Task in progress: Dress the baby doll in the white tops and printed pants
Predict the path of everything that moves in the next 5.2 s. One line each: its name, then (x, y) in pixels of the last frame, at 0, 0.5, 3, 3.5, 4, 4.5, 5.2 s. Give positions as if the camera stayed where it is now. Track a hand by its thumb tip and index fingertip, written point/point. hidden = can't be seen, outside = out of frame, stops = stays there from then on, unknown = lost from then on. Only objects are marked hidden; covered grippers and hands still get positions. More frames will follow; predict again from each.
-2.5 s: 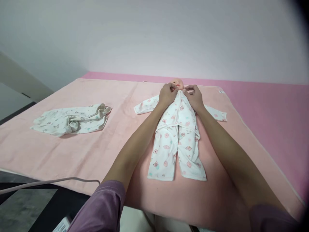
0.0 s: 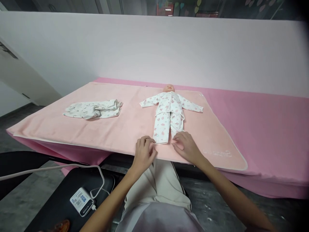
black smartphone: hidden (112, 180) hidden (96, 224) (144, 182) (148, 176) (147, 182)
left hand: (153, 148)/(155, 143) (175, 138)/(175, 137) unknown
right hand: (175, 143)/(174, 141) (187, 139)/(188, 140) (162, 203)/(165, 211) (160, 202)/(163, 210) (147, 204)/(144, 178) (146, 200)/(149, 166) (146, 207)/(147, 171)

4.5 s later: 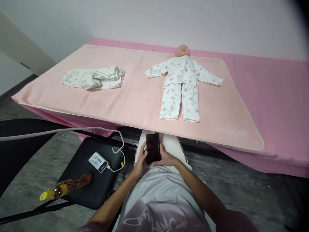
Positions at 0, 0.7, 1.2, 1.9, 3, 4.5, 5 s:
left hand: (146, 150)/(147, 141) (146, 139)/(152, 137) (151, 138)/(154, 137) (158, 146)/(154, 136) (153, 139)/(154, 136) (151, 143)/(154, 140) (149, 145)/(155, 142)
right hand: (152, 166)/(154, 139) (152, 171)/(152, 143) (150, 167)/(154, 143) (151, 164)/(153, 143) (151, 167)/(156, 139) (154, 154)/(155, 142) (156, 151)/(156, 140)

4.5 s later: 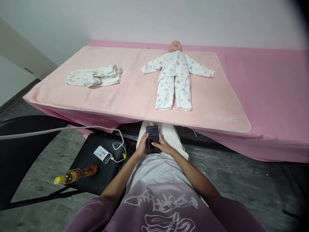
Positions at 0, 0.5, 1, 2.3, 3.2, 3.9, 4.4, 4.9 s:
left hand: (149, 133)/(152, 131) (147, 134)/(153, 132) (147, 136)/(151, 132) (150, 138)/(152, 132) (152, 143)/(153, 137) (153, 143)/(153, 136) (149, 141)/(152, 134) (147, 138)/(150, 133)
right hand: (152, 143)/(153, 133) (154, 140)/(154, 131) (151, 146)/(154, 129) (158, 134)/(156, 131) (155, 131)/(155, 132) (155, 132)/(156, 132) (156, 138)/(156, 134) (153, 146)/(155, 132)

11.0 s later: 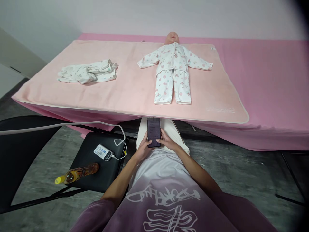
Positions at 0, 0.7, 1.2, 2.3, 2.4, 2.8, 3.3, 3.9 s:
right hand: (156, 140)/(154, 129) (157, 138)/(154, 129) (158, 129)/(158, 130) (160, 125)/(161, 129) (159, 125)/(161, 128) (159, 124)/(160, 128) (157, 126)/(157, 128) (155, 125)/(154, 127)

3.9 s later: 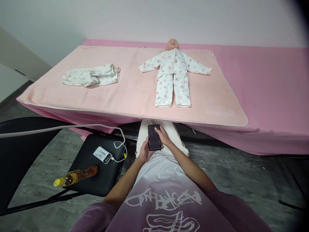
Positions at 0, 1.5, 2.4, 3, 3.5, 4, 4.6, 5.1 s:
left hand: (149, 138)/(152, 133) (161, 149)/(153, 133) (152, 141)/(152, 133) (151, 141)/(152, 135) (151, 140)/(153, 134) (151, 141)/(152, 134) (152, 141)/(153, 133) (155, 145)/(152, 132)
right hand: (155, 128)/(154, 129) (156, 128)/(156, 130) (157, 146)/(156, 133) (157, 148)/(156, 133) (157, 148)/(156, 133) (155, 139)/(156, 133) (154, 131)/(154, 131) (156, 136)/(154, 133)

